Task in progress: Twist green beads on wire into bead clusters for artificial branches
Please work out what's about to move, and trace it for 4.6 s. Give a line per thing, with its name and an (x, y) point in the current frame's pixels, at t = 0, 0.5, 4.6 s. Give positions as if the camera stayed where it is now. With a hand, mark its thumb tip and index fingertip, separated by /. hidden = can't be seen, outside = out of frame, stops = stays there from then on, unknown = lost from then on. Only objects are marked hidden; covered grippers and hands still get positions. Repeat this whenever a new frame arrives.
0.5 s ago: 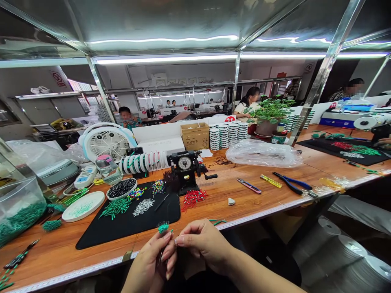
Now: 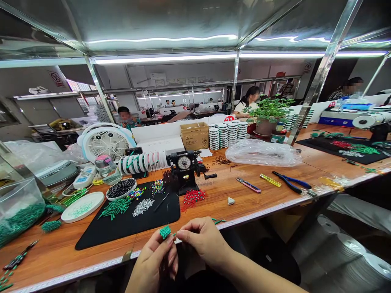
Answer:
small green bead cluster: (165, 233) (128, 228) (71, 232)
pink and blue utility knife: (249, 185) (249, 185) (230, 177)
left hand: (176, 235)/(175, 246) (139, 227)/(139, 238) unknown
right hand: (176, 235)/(176, 241) (185, 242)/(188, 251) (233, 186)/(229, 186)

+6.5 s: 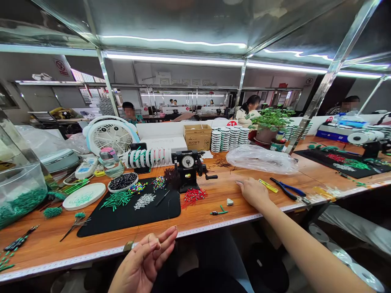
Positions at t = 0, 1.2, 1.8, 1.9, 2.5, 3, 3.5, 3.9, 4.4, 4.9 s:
thin brown strand: hidden hidden hidden hidden hidden hidden (169, 186) (171, 190) (191, 220) (187, 219)
left hand: (159, 239)/(154, 251) (88, 188)/(84, 188) (152, 204)/(152, 211) (181, 219)/(181, 217) (189, 225)/(189, 232) (173, 184)/(169, 186) (174, 180)/(170, 182) (175, 187)/(172, 196) (193, 232)/(193, 245) (195, 238)/(195, 241)
right hand: (239, 182)/(242, 186) (189, 219)/(192, 228) (193, 213)/(196, 220) (195, 213)/(196, 220) (190, 227)/(189, 232) (190, 233)/(190, 238) (190, 233)/(189, 238) (190, 224)/(190, 229) (192, 216)/(190, 221) (186, 227)/(187, 234)

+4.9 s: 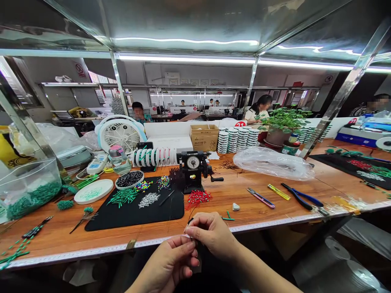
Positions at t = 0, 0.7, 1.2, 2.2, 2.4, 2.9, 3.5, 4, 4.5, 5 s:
thin brown strand: (189, 222) (180, 227) (182, 226) (188, 223) (191, 222) (181, 228) (187, 224) (187, 219) (181, 225) (184, 228)
left hand: (197, 243)/(197, 246) (181, 232)/(186, 233) (186, 232)/(184, 247) (193, 225)/(193, 242) (194, 223)/(198, 235) (194, 232)/(192, 217) (189, 226)/(188, 226) (196, 218)/(197, 222) (198, 216)/(200, 222) (201, 219)/(204, 225)
right hand: (188, 231)/(188, 238) (190, 234)/(190, 244) (192, 241)/(188, 251) (194, 223)/(197, 238) (199, 222)/(199, 237) (195, 224)/(197, 235) (197, 222)/(198, 231) (199, 220)/(197, 226) (204, 220)/(203, 221) (203, 221)/(199, 225)

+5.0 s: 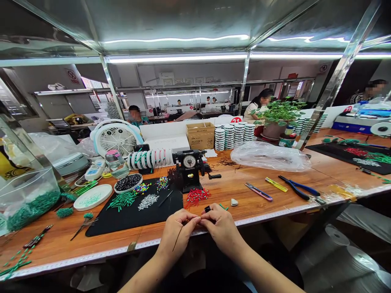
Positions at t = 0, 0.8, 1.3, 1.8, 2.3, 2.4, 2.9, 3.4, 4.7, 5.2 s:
thin brown strand: (183, 227) (189, 218) (186, 228) (196, 219) (199, 217) (200, 217) (200, 216) (187, 217) (188, 213) (195, 207)
left hand: (199, 217)/(203, 222) (170, 211)/(176, 215) (179, 215)/(183, 222) (178, 208)/(179, 205) (159, 190)/(156, 192) (160, 190)/(156, 192) (168, 189)/(169, 192) (186, 206)/(187, 208) (186, 214)/(190, 213) (197, 208)/(201, 207)
right hand: (201, 218)/(197, 222) (202, 221)/(201, 228) (202, 217)/(201, 208) (194, 221)/(198, 229) (200, 217)/(201, 226) (200, 217)/(201, 226) (200, 216)/(201, 225) (189, 217)/(192, 221) (188, 215)/(190, 220) (197, 204)/(194, 204)

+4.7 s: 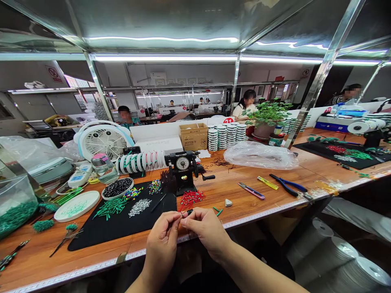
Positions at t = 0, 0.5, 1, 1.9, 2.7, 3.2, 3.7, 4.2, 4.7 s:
thin brown strand: (182, 218) (189, 212) (201, 208) (196, 215) (195, 217) (195, 218) (194, 219) (195, 229) (191, 229)
left hand: (180, 219)/(183, 217) (191, 213)/(195, 211) (195, 213)/(197, 217) (194, 214)/(198, 218) (195, 216)/(197, 221) (194, 220)/(197, 224) (190, 223)/(197, 226) (193, 231)/(195, 242) (203, 246)/(204, 250)
right hand: (182, 220)/(184, 225) (191, 208)/(188, 208) (208, 192)/(209, 197) (203, 212)/(195, 214) (202, 220)/(196, 220) (201, 216)/(200, 223) (200, 219)/(200, 226) (200, 225)/(197, 233) (169, 243)/(163, 225)

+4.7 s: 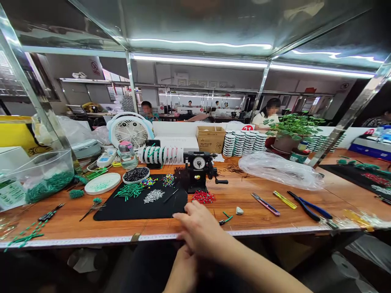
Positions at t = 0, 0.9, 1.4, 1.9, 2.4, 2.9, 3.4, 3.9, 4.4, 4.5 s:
thin brown strand: (202, 225) (195, 222) (191, 219) (191, 220) (189, 216) (188, 215) (184, 213) (188, 205) (184, 211) (187, 214)
left hand: (211, 245)/(211, 249) (191, 231)/(189, 236) (190, 222)/(183, 231) (191, 221)/(183, 230) (188, 219)/(182, 225) (187, 217)/(179, 223) (185, 215)/(186, 221) (184, 212)/(188, 217) (186, 215)/(186, 220) (185, 216)/(188, 221)
right hand: (180, 233)/(176, 215) (190, 267)/(186, 267) (200, 221)/(194, 216) (197, 216)/(194, 221) (193, 226)/(194, 225) (193, 218)/(192, 216) (192, 216)/(186, 217) (191, 199)/(189, 198) (190, 215)/(184, 217) (190, 207)/(185, 210)

